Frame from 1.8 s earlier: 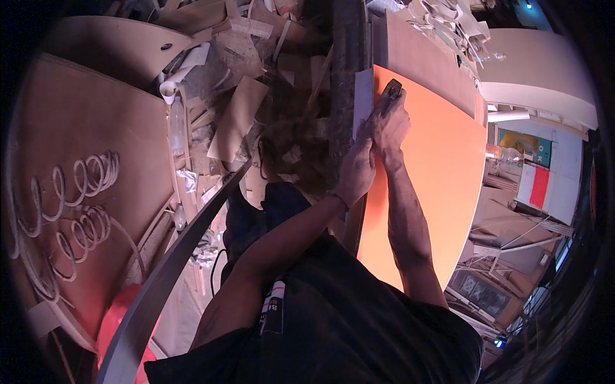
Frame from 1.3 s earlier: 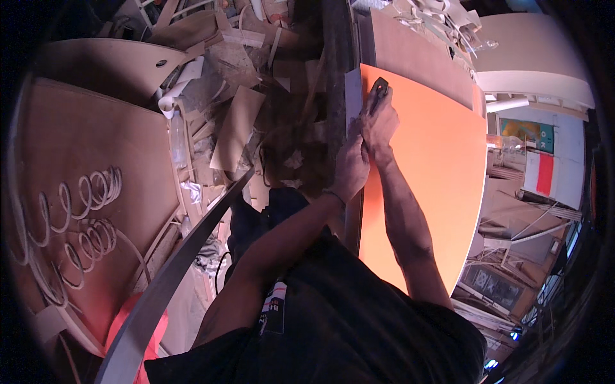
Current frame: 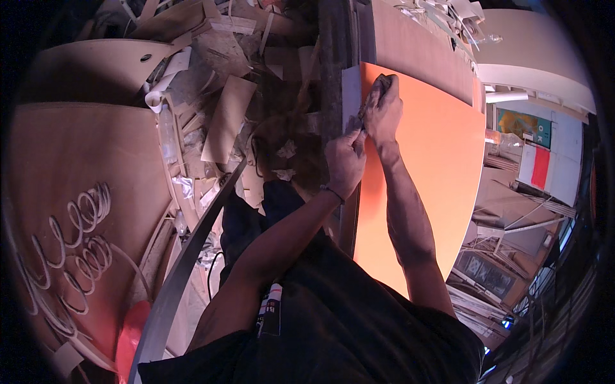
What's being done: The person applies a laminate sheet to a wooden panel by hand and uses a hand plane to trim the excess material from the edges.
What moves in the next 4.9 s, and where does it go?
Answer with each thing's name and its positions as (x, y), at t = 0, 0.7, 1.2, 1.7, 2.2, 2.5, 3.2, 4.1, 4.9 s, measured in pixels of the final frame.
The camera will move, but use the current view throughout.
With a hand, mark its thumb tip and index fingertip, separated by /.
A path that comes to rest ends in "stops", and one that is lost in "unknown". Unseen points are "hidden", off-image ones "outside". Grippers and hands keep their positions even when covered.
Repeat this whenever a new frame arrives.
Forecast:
metal plane blade: (373, 98) (368, 89) (368, 76) (368, 68) (371, 66) (370, 62) (376, 69) (426, 255) (448, 285)
orange laminated panel: (426, 178) (426, 178) (426, 178) (426, 178) (426, 178) (426, 178) (426, 178) (425, 213) (423, 208)
gray laminate offcut strip: (351, 91) (351, 91) (351, 91) (351, 91) (351, 91) (351, 91) (358, 75) (246, 26) (235, 23)
left hand: (364, 132)/(361, 134) (362, 119)/(357, 129) (362, 107)/(355, 118) (361, 100)/(358, 107) (360, 99)/(357, 104) (360, 88)/(357, 92) (363, 93)/(357, 96) (352, 55)/(339, 53) (345, 48)/(334, 47)
right hand: (374, 83)/(381, 81) (367, 73)/(376, 71) (366, 64)/(373, 63) (368, 54)/(377, 54) (371, 54)/(378, 51) (372, 46)/(381, 41) (385, 58)/(386, 57) (437, 281)/(435, 263) (439, 292)/(445, 287)

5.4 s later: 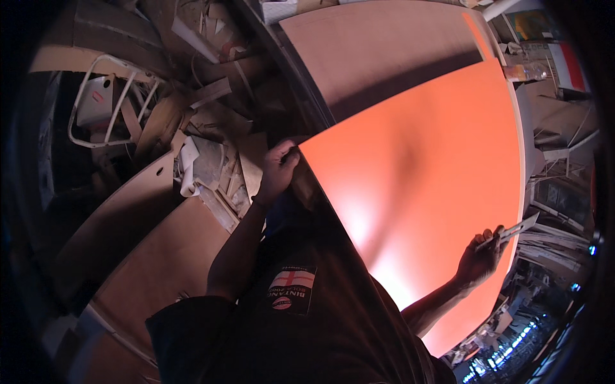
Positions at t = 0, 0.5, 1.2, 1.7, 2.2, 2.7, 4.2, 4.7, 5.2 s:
metal plane blade: (507, 233) (503, 142) (469, 111) (455, 121) (447, 141) (442, 166) stops
orange laminated panel: (428, 187) (418, 163) (412, 162) (410, 161) (421, 165) (429, 180) (469, 203) (477, 200) (476, 161)
left hand: (298, 153)/(306, 141) (304, 158)/(311, 145) (306, 155)/(313, 143) (322, 158)/(330, 140) (304, 162)/(317, 152) (314, 151)/(329, 148) (381, 90)/(374, 88) (400, 87)/(395, 83) (438, 94)/(432, 90)
right hand: (500, 239)/(506, 227) (495, 161)/(498, 142) (453, 138)/(461, 112) (446, 139)/(453, 123) (438, 153)/(445, 143) (432, 171)/(438, 167) (427, 169)/(427, 170) (428, 168)/(428, 163) (431, 163)/(435, 162)

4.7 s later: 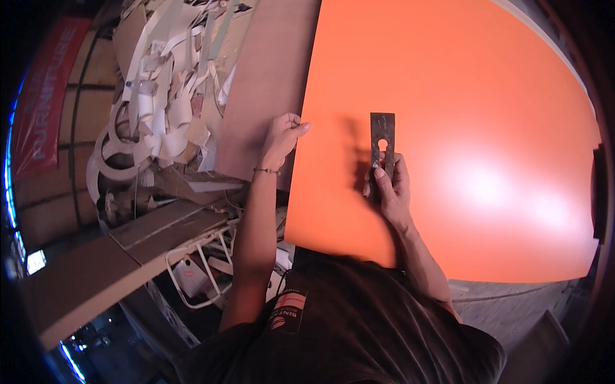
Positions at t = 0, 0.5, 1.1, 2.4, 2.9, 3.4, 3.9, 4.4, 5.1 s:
metal plane blade: (382, 154) (388, 148) (359, 101) (327, 65) (330, 65) (333, 81) (329, 94) (328, 113) (325, 128)
orange laminated panel: (447, 144) (313, 118) (310, 100) (249, 62) stops
left hand: (309, 124)/(304, 125) (336, 84)/(329, 88) (336, 97)/(328, 106) (330, 46)/(335, 57) (331, 49)/(336, 64) (340, 64)/(343, 81) (332, 74)/(334, 95) (330, 92)/(332, 110) (323, 108)/(324, 125)
right hand: (379, 168)/(378, 161) (380, 159)/(385, 150) (354, 112)/(361, 111) (331, 81)/(337, 77) (330, 76)/(340, 78) (336, 86)/(343, 91) (328, 106)/(339, 105) (326, 122)/(338, 120) (322, 143)/(329, 140)

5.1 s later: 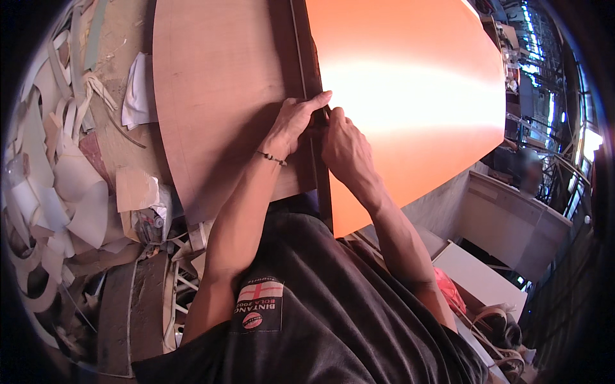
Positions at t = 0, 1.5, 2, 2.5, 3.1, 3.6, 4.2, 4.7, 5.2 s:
metal plane blade: (327, 113) (330, 173) (330, 185) (339, 207) (327, 209) (334, 219) (335, 229) (431, 185) (340, 106)
curled orange laminate scrap: hidden hidden hidden hidden hidden hidden hidden (223, 103) (209, 89)
left hand: (331, 92)/(328, 110) (340, 158)/(338, 168) (341, 172)/(338, 178) (344, 194)/(341, 198) (338, 195)/(337, 198) (341, 207)/(341, 212) (343, 213)/(342, 214) (290, 133)/(248, 79) (339, 125)/(325, 99)
right hand: (331, 130)/(337, 125) (333, 191)/(340, 183) (338, 204)/(343, 197) (343, 225)/(348, 213) (334, 221)/(339, 209) (337, 232)/(343, 223) (336, 238)/(342, 231) (423, 195)/(422, 181) (364, 102)/(345, 97)

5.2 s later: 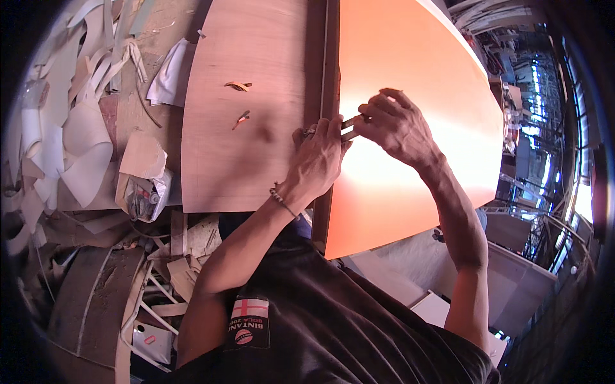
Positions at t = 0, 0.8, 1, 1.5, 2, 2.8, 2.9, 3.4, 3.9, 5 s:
metal plane blade: (352, 128) (354, 96) (348, 93) (349, 82) (352, 74) (344, 68) (342, 65) (347, 58) (346, 57) (351, 51)
left hand: (347, 146)/(339, 121) (354, 155)/(338, 121) (352, 153)/(337, 117) (355, 143)/(339, 104) (355, 127)/(341, 90) (354, 149)/(334, 105) (356, 147)/(335, 101) (350, 130)/(339, 87) (346, 129)/(336, 84) (355, 120)/(341, 72)
right hand: (374, 127)/(358, 119) (358, 85)/(362, 87) (352, 83)/(357, 84) (352, 69)/(354, 74) (356, 61)/(361, 63) (347, 54)/(354, 54) (347, 53)/(355, 53) (352, 49)/(357, 50) (352, 48)/(354, 52) (355, 39)/(358, 44)

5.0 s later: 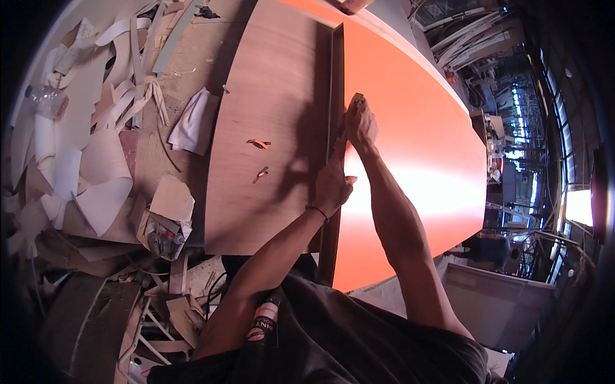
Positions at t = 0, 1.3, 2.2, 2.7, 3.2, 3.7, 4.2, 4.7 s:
metal plane blade: (351, 113) (350, 99) (352, 87) (350, 83) (351, 84) (348, 86) (352, 78) (410, 177)
left hand: (354, 175)/(343, 134) (356, 152)/(344, 117) (353, 141)/(342, 102) (348, 133)/(343, 96) (352, 138)/(344, 102) (351, 131)/(344, 103) (349, 123)/(336, 108) (339, 96)/(335, 97)
right hand: (354, 101)/(356, 105) (353, 87)/(356, 93) (355, 75)/(356, 82) (352, 68)/(353, 75) (352, 72)/(352, 78) (351, 74)/(352, 80) (371, 63)/(369, 67) (432, 170)/(426, 169)

